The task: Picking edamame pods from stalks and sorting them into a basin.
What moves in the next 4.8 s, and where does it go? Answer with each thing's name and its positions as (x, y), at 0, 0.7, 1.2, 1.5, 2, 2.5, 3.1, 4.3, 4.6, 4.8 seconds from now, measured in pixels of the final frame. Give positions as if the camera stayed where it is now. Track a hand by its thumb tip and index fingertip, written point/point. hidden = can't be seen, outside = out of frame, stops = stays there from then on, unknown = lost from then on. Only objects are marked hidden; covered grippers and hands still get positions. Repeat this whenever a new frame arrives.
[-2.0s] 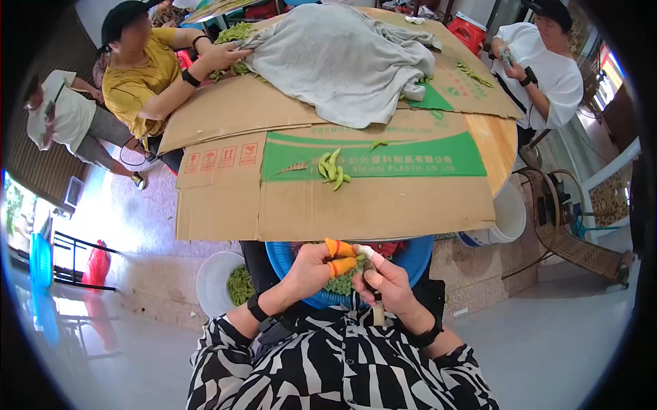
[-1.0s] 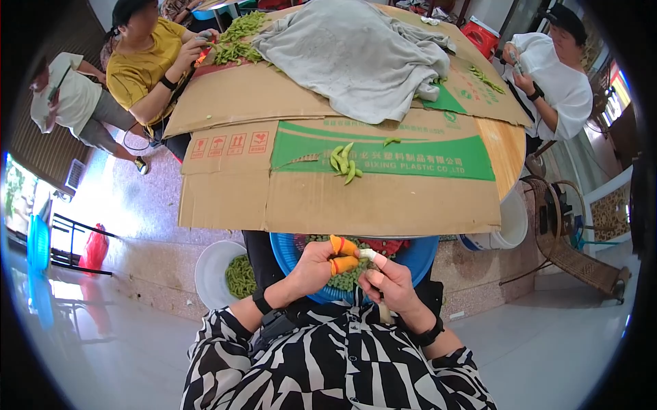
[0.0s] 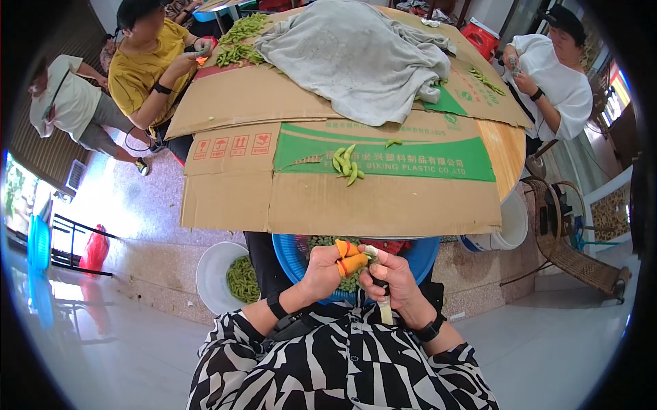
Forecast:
small knife with black and cream handle: (384, 300) (384, 293) (383, 277) (384, 290) (379, 275) (380, 293) (381, 295) (382, 300) (384, 300) (387, 302)
green edamame pod: (344, 165) (344, 165) (344, 165) (344, 165) (344, 165) (344, 165) (344, 165) (367, 256) (369, 259) (369, 267)
left hand: (362, 263)/(361, 256) (364, 256)/(363, 264) (348, 268)/(352, 265) (351, 268)/(355, 265) (352, 272)/(354, 270) (355, 272)/(356, 264) (303, 241)/(296, 237) (361, 261)/(362, 250) (362, 260)/(365, 253) (358, 265)/(364, 257)
right hand: (374, 267)/(360, 250) (371, 265)/(366, 251) (367, 270)/(368, 260) (367, 268)/(368, 262) (362, 269)/(364, 263) (363, 274)/(361, 270) (359, 277)/(356, 277) (377, 271)/(365, 246) (376, 271)/(364, 248) (379, 273)/(363, 259)

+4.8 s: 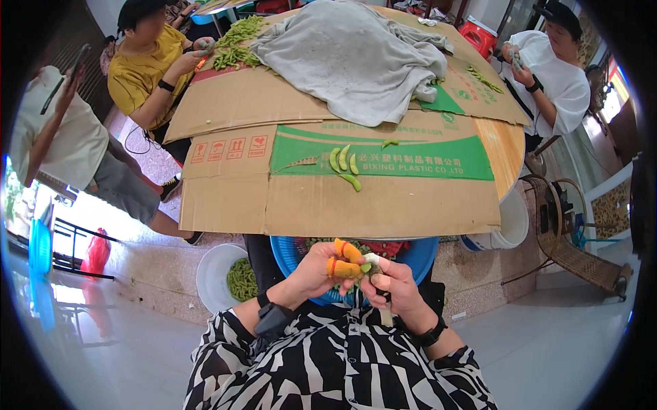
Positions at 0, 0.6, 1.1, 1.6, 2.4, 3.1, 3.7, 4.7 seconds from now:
small knife with black and cream handle: (385, 302) (384, 304) (383, 301) (374, 276) (374, 276) (391, 294) (384, 302) (379, 271)
green edamame pod: (352, 181) (352, 181) (352, 181) (352, 181) (352, 181) (378, 236) (368, 257) (358, 261)
left hand: (355, 266)/(362, 257) (354, 272)/(356, 257) (354, 255)/(362, 252) (348, 266)/(353, 251) (260, 272)/(254, 269) (362, 241)/(365, 235) (359, 258)/(361, 250) (351, 260)/(352, 266)
right hand: (376, 274)/(360, 260) (376, 270)/(357, 255) (375, 269)/(359, 251) (360, 273)/(363, 260) (362, 277)/(360, 267) (390, 265)/(380, 238) (373, 272)/(361, 250) (366, 266)/(366, 254)

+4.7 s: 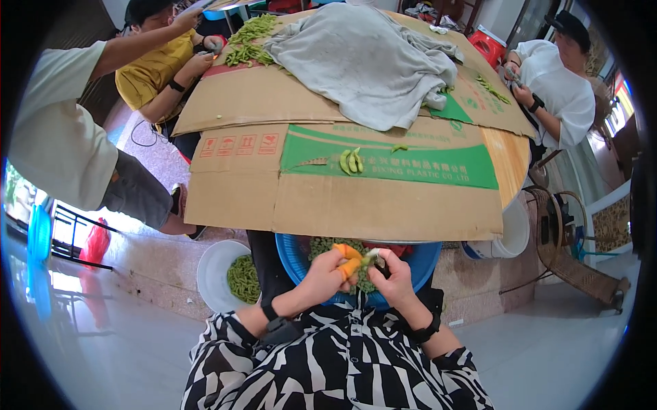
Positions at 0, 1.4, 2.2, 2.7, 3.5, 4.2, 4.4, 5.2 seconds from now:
small knife with black and cream handle: (384, 274) (382, 291) (384, 300) (389, 303) (390, 305) (386, 299) (388, 299) (386, 276)
green edamame pod: (344, 163) (327, 173) (371, 251) (374, 260) (372, 258) (377, 245) (375, 253) (370, 263)
left hand: (356, 261)/(357, 267) (317, 178)/(322, 168) (358, 254)/(366, 248) (362, 251)/(370, 253) (368, 270)/(369, 256) (363, 242)/(374, 240) (360, 242)/(370, 242) (357, 267)/(359, 259)
right hand: (371, 268)/(372, 256) (375, 265)/(366, 245) (380, 267)/(368, 244) (384, 271)/(369, 253) (382, 267)/(367, 251) (385, 258)/(373, 237) (383, 260)/(372, 243) (372, 270)/(376, 260)

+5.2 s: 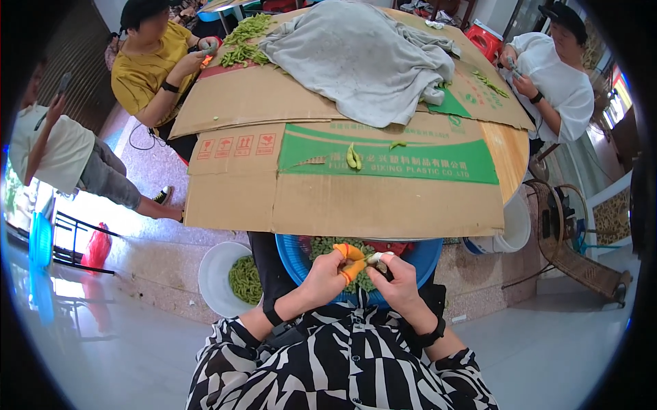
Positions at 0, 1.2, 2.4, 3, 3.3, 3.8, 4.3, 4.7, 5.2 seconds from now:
small knife with black and cream handle: (386, 275) (384, 274) (385, 294) (381, 293) (382, 292) (386, 287) (388, 296) (378, 301) (393, 299)
green edamame pod: (350, 156) (350, 156) (350, 156) (350, 156) (350, 156) (350, 156) (350, 156) (350, 155) (379, 236)
left hand: (356, 266)/(358, 258) (353, 277)/(360, 272) (360, 271)/(357, 261) (347, 268)/(346, 260) (359, 274)/(359, 268) (357, 275)/(359, 269) (271, 277)/(270, 271) (338, 164)/(345, 159) (371, 244)/(365, 231)
right hand: (371, 269)/(375, 259) (372, 274)/(368, 264) (369, 267)/(367, 269) (362, 274)/(360, 269) (367, 271)/(364, 264) (368, 272)/(364, 259) (377, 263)/(372, 262) (367, 274)/(359, 273) (391, 266)/(380, 243)

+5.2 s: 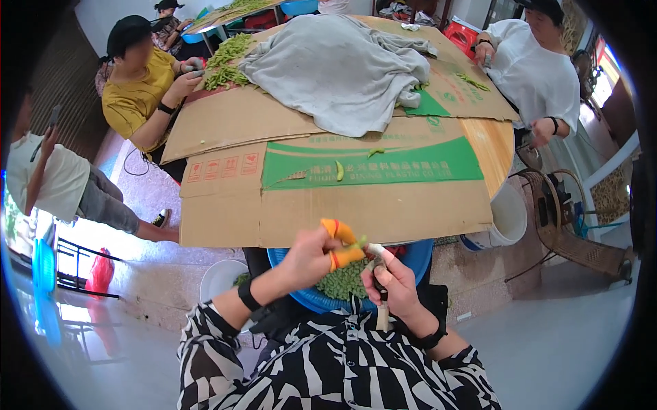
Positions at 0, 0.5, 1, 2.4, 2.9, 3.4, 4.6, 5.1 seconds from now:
small knife with black and cream handle: (383, 303) (378, 307) (377, 307) (377, 306) (375, 306) (375, 302) (372, 285) (380, 301)
green edamame pod: (361, 243) (362, 261) (360, 265) (362, 266) (361, 265) (368, 261) (363, 258) (368, 266)
left hand: (355, 251)/(349, 239) (354, 266)/(358, 258) (348, 265)/(354, 263) (354, 268)/(358, 259) (356, 276)/(360, 265) (363, 263)/(363, 255) (360, 262)/(359, 259) (357, 262)/(364, 263)
right hand: (377, 271)/(366, 249) (373, 274)/(356, 252) (367, 275)/(352, 261) (366, 275)/(356, 266) (363, 279)/(354, 267) (368, 270)/(361, 255) (366, 270)/(355, 257) (369, 277)/(357, 267)

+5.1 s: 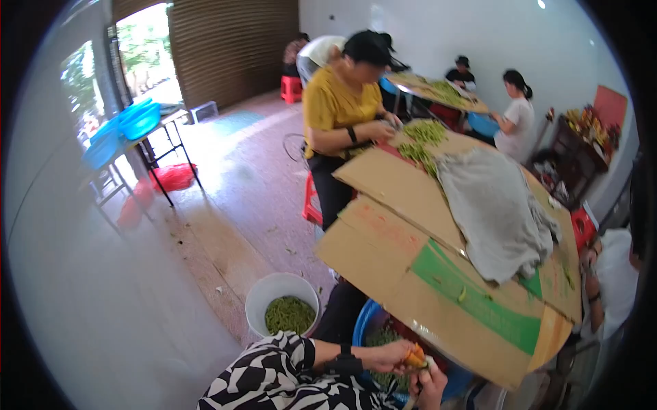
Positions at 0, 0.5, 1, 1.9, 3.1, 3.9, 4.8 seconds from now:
small knife with black and cream handle: (416, 391) (419, 384) (419, 393) (421, 392) (417, 400) (418, 393) (414, 374)
green edamame pod: (462, 293) (462, 293) (462, 293) (441, 356) (429, 361) (425, 364) hidden
left hand: (417, 356)/(423, 359) (409, 351)/(411, 354) (356, 319)/(353, 314) (433, 356)/(434, 358) (413, 364)/(425, 355) (415, 363)/(416, 361) (388, 358)/(387, 355)
right hand: (423, 370)/(420, 359) (416, 362)/(418, 353) (431, 365)/(429, 358) (434, 370)/(438, 350) (426, 371)/(423, 354) (422, 364)/(421, 358) (405, 369)/(409, 365)

